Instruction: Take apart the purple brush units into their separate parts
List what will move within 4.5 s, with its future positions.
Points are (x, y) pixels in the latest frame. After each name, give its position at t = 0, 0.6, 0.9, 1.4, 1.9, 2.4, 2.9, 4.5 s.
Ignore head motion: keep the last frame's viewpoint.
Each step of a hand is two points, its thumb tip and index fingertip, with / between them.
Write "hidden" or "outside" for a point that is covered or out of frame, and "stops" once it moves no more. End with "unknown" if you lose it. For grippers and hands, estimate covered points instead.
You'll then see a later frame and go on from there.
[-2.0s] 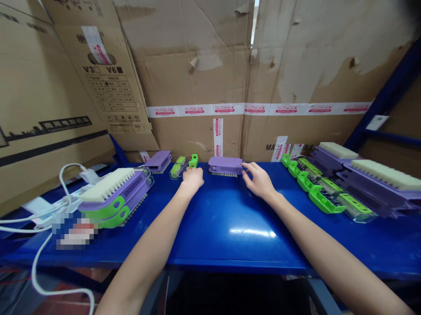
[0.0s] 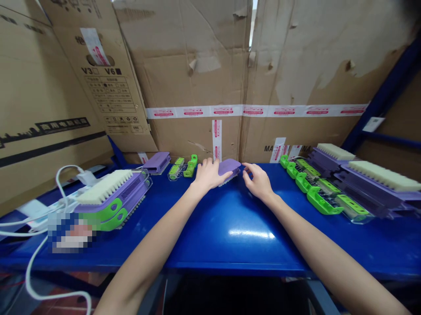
purple brush body: (228, 170) (230, 172) (222, 183) (178, 186) (177, 188) (184, 201) (186, 203) (153, 145)
left hand: (232, 173)/(218, 161) (239, 179)/(232, 164) (230, 191)/(223, 173) (186, 192)/(175, 181) (186, 191)/(174, 179) (194, 188)/(190, 196) (193, 192)/(191, 188) (166, 147)/(146, 139)

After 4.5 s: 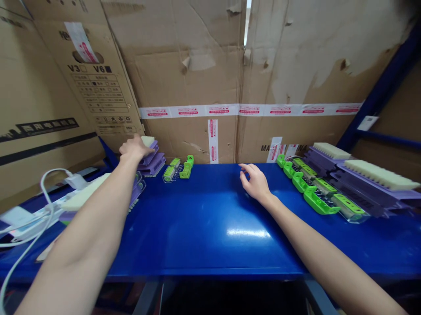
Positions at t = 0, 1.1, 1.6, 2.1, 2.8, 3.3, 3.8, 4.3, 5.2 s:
purple brush body: (92, 193) (92, 193) (105, 190) (118, 186) (227, 186) (224, 183) (220, 187) (220, 186) (221, 178)
green plastic end cap: hidden hidden hidden (107, 204) (208, 199) (203, 197) (199, 195) (200, 194) (198, 180)
clear plastic cover: hidden hidden hidden (141, 172) (242, 183) (237, 182) (236, 184) (236, 183) (235, 176)
right hand: (242, 172)/(236, 166) (242, 172)/(236, 166) (241, 172)/(236, 166) (241, 172)/(236, 166) (249, 167)/(244, 162) (232, 186)/(232, 169) (232, 194)/(227, 175) (232, 192)/(227, 176) (233, 171)/(233, 165)

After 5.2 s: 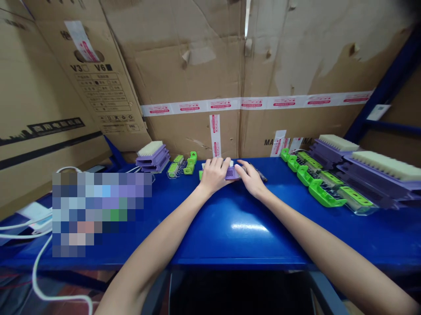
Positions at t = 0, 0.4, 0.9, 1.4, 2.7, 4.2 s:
purple brush body: (224, 171) (223, 171) (224, 172) (228, 170) (227, 179) (232, 171)
clear plastic cover: (238, 171) (238, 170) (239, 171) (247, 169) hidden hidden
left hand: (237, 175)/(229, 159) (236, 176)/(229, 162) (237, 178)/(230, 164) (242, 180)/(235, 160) (237, 183)/(241, 167) (238, 181)/(237, 161)
right hand: (236, 165)/(236, 160) (236, 166)/(234, 163) (237, 167)/(233, 169) (241, 165)/(240, 159) (247, 161)/(244, 163) (253, 167)/(248, 157)

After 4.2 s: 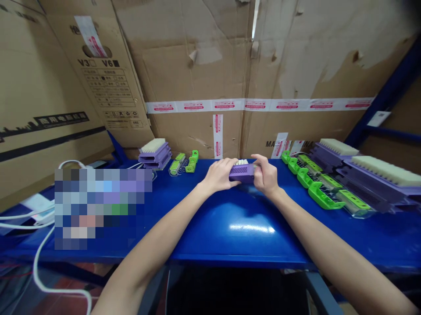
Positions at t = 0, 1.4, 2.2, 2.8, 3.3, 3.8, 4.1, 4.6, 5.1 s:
purple brush body: (234, 171) (233, 173) (228, 175) (220, 169) (221, 171) (221, 170) (219, 169) (218, 171) (213, 171)
clear plastic cover: hidden hidden (247, 176) (243, 168) (247, 171) stops
thin metal pry tool: (262, 176) (262, 176) (262, 176) (262, 176) (262, 176) (262, 176) (262, 176) (258, 169) (250, 161)
left hand: (239, 181)/(239, 162) (240, 182)/(243, 166) (234, 181)/(239, 166) (228, 175)/(230, 159) (226, 176)/(230, 162) (227, 176)/(231, 161) (233, 181)/(228, 160) (237, 173)/(229, 164) (230, 168)/(229, 162)
right hand: (255, 168)/(250, 157) (256, 162)/(249, 159) (241, 168)/(241, 163) (237, 169)/(240, 158) (246, 167)/(248, 165) (249, 165)/(247, 166) (258, 167)/(258, 165) (262, 173)/(260, 168) (257, 160)/(254, 160)

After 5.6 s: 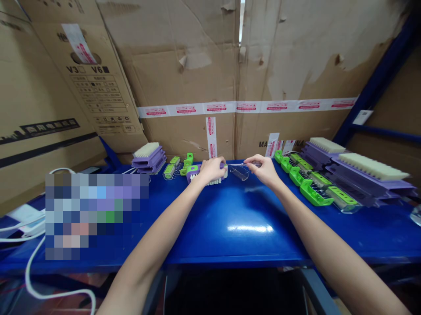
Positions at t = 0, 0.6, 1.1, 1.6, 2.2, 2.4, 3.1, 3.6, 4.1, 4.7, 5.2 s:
purple brush body: (208, 173) (207, 173) (206, 173) (208, 173) (212, 172) (212, 172) (214, 170) (215, 170) (216, 170) (227, 173) (228, 173)
green plastic end cap: (193, 169) (191, 168) (190, 167) (195, 168) (194, 166) (195, 166) (200, 165) (202, 164) (200, 165) (210, 168) (209, 170)
small green brush insert: (226, 171) (224, 171) (225, 174) (233, 164) (238, 169) (237, 172) (236, 169) (235, 168) (233, 163) stops
thin metal pry tool: (239, 164) (236, 168) (253, 165) hidden hidden hidden hidden hidden (248, 170) stops
left hand: (225, 168)/(226, 164) (226, 168)/(225, 165) (230, 169)/(224, 166) (235, 161)/(233, 160) (227, 164)/(220, 164) (227, 166)/(220, 165) (231, 176)/(225, 163) (231, 177)/(227, 164) (233, 176)/(227, 161) (239, 185)/(238, 163) (239, 178)/(236, 166)
right hand: (246, 164)/(243, 163) (242, 172)/(240, 166) (257, 167)/(254, 160) (236, 170)/(235, 160) (239, 170)/(242, 170) (237, 171)/(240, 175) (243, 175)/(238, 170) (239, 176)/(235, 165) (251, 173)/(250, 167) stops

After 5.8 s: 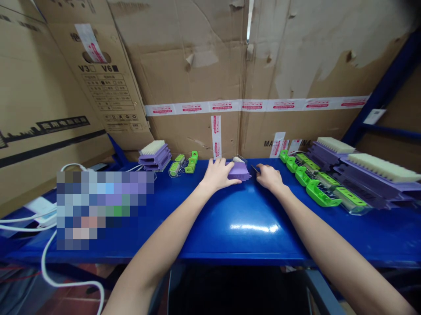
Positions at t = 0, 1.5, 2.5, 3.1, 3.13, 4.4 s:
purple brush body: (234, 171) (235, 168) (241, 162) (238, 167) (238, 167) (244, 173)
left hand: (241, 183)/(233, 165) (229, 182)/(232, 155) (228, 175)/(220, 158) (221, 180)/(220, 158) (221, 181)/(220, 159) (233, 177)/(239, 163)
right hand: (259, 173)/(256, 169) (237, 180)/(238, 153) (239, 175)/(244, 147) (240, 178)/(244, 151) (240, 179)/(243, 151) (256, 161)/(254, 157)

